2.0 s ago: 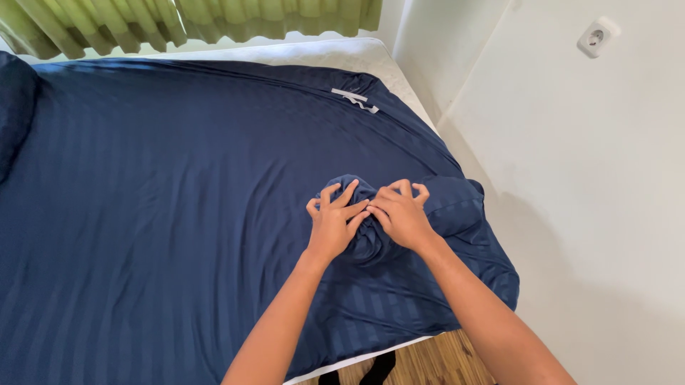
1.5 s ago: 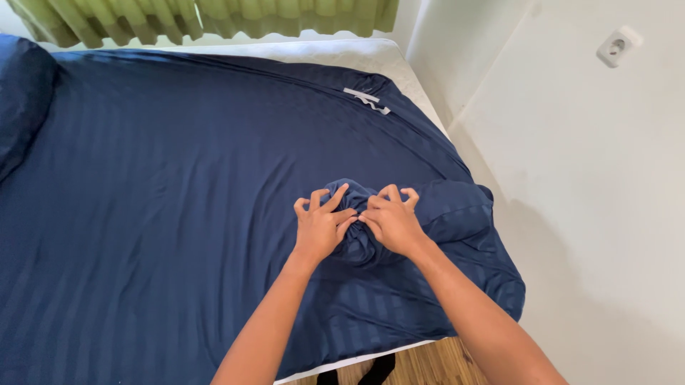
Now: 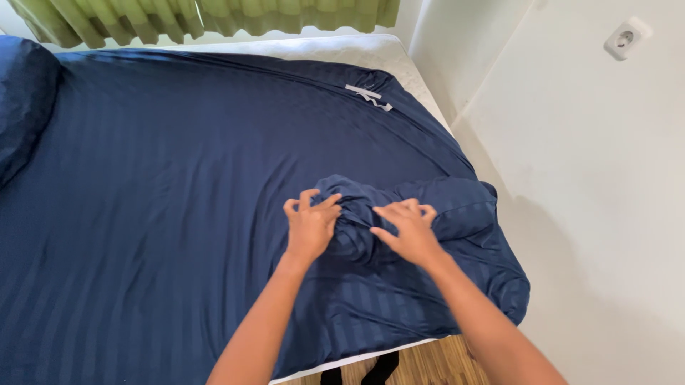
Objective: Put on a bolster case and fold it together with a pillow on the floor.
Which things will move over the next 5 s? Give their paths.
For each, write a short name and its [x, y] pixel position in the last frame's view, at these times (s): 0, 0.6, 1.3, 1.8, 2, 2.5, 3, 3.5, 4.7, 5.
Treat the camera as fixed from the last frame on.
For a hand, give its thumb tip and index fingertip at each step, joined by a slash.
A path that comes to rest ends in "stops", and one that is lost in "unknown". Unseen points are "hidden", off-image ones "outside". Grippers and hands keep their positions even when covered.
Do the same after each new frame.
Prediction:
bolster in navy striped case: [405, 216] [412, 216] [393, 216] [382, 222] [374, 220] [374, 225] [379, 214] [377, 211] [363, 220] [368, 220]
left hand: [334, 216]/[338, 210] [349, 215]/[355, 202] [313, 212]/[315, 204] [328, 221]/[327, 216] [307, 221]/[306, 217] [329, 234]/[322, 220] [352, 237]/[341, 216] [388, 235]/[378, 212] [377, 243]/[381, 225] [383, 237]/[386, 219]
right hand: [374, 233]/[377, 212] [358, 220]/[361, 220] [371, 220]/[370, 218] [369, 218]/[368, 214] [374, 220]/[372, 216] [382, 228]/[377, 211] [411, 240]/[409, 213] [427, 234]/[428, 210] [436, 239]/[431, 220] [445, 231]/[440, 216]

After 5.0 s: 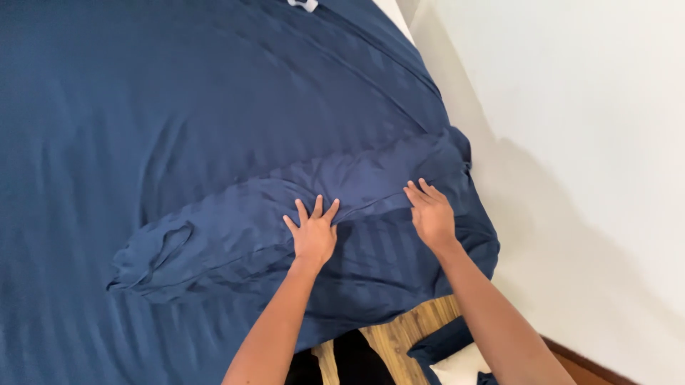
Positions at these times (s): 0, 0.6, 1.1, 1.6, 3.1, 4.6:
bolster in navy striped case: [310, 209] [354, 270] outside outside outside outside
left hand: [335, 227]/[336, 200] [437, 279]/[457, 245] outside outside outside outside
right hand: [415, 207]/[407, 188] [470, 284]/[468, 264] outside outside outside outside

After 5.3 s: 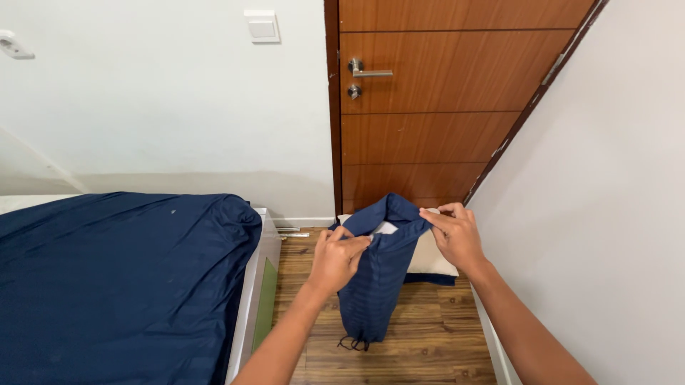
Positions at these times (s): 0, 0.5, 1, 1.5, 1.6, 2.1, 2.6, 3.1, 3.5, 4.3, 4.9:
bolster in navy striped case: [375, 276] [368, 301] [361, 295] [379, 286] [380, 284] [375, 280] [383, 294] [381, 290] [354, 270] [345, 276] [372, 272]
left hand: [363, 249]/[368, 242] [377, 246]/[383, 238] [351, 242]/[377, 220] [368, 227]/[373, 221] [377, 228]/[383, 221] [390, 229]/[394, 219] [384, 223]/[393, 216] [374, 229]/[380, 226] [335, 219]/[339, 214] [319, 231]/[320, 209] [353, 256]/[353, 237]
right hand: [432, 225]/[421, 214] [388, 248]/[383, 228] [393, 254]/[387, 246] [420, 242]/[418, 232] [414, 241]/[416, 226] [408, 229]/[402, 216] [412, 240]/[405, 229] [406, 254]/[410, 231] [417, 232]/[412, 221] [389, 213]/[380, 199] [407, 198]/[403, 189]

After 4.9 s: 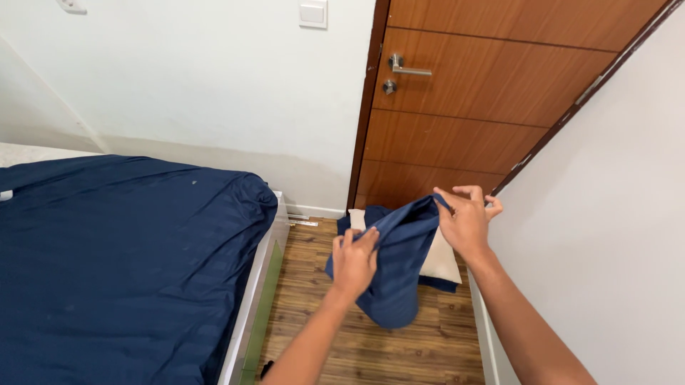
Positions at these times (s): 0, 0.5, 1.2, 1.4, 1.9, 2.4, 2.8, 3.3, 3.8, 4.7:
bolster in navy striped case: [392, 269] [370, 259] [352, 270] [367, 271] [386, 270] [366, 272] [352, 270] [372, 267] [377, 271] [383, 275]
left hand: [374, 251]/[376, 232] [379, 218]/[383, 203] [329, 237]/[337, 201] [342, 252]/[352, 205] [394, 228]/[400, 216] [388, 220]/[394, 211] [361, 229]/[367, 205] [381, 227]/[383, 221] [394, 237]/[396, 215] [402, 245]/[400, 222]
right hand: [436, 202]/[433, 192] [391, 237]/[400, 184] [384, 208]/[378, 199] [388, 210]/[382, 199] [409, 222]/[403, 209] [402, 223]/[393, 203] [391, 217]/[377, 204] [401, 234]/[381, 207] [416, 229]/[400, 212] [426, 232]/[411, 220]

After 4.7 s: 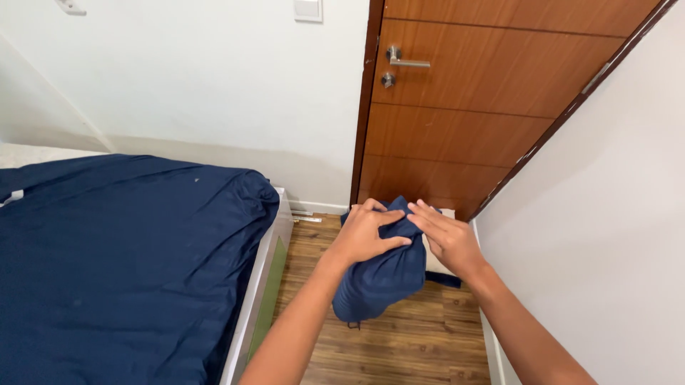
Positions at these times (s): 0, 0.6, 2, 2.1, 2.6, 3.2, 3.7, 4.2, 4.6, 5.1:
bolster in navy striped case: [383, 269] [398, 277] [359, 254] [350, 251] [276, 202] [177, 154] [148, 160] [133, 198] [146, 215] [158, 221]
left hand: [402, 240]/[400, 217] [412, 248]/[410, 235] [366, 208]/[371, 196] [360, 207]/[362, 190] [304, 205]/[259, 160] [156, 148]/[148, 110] [69, 181]/[53, 149] [43, 245]/[22, 237] [109, 265]/[81, 260] [148, 246]/[129, 208]
right hand: [426, 227]/[411, 215] [425, 231]/[410, 221] [381, 209]/[373, 188] [372, 200]/[363, 184] [297, 154]/[280, 138] [187, 126]/[162, 107] [104, 178]/[79, 143] [76, 238]/[26, 222] [143, 249]/[111, 229] [206, 228]/[181, 196]

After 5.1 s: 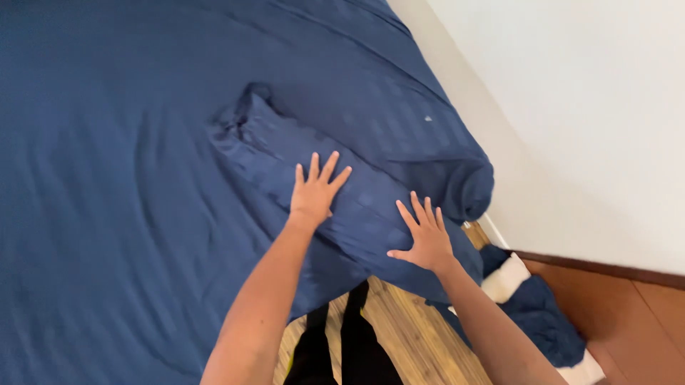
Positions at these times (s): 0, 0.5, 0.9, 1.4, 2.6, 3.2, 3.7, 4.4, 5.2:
bolster in navy striped case: [359, 203] [357, 201] [362, 185] [275, 114] [183, 129] [209, 125] [214, 135] [214, 138] [202, 141]
left hand: [329, 215]/[349, 166] [331, 196]/[340, 175] [315, 170]/[325, 154] [224, 157]/[225, 127] [186, 197]/[137, 165] [189, 186]/[136, 151] [188, 189]/[138, 155] [186, 192]/[138, 160] [169, 191]/[138, 161]
right hand: [389, 256]/[399, 201] [394, 233]/[398, 197] [411, 189]/[398, 164] [342, 123]/[313, 99] [222, 179]/[192, 133] [219, 169]/[187, 130] [219, 171]/[184, 137] [217, 175]/[183, 141] [213, 167]/[174, 139]

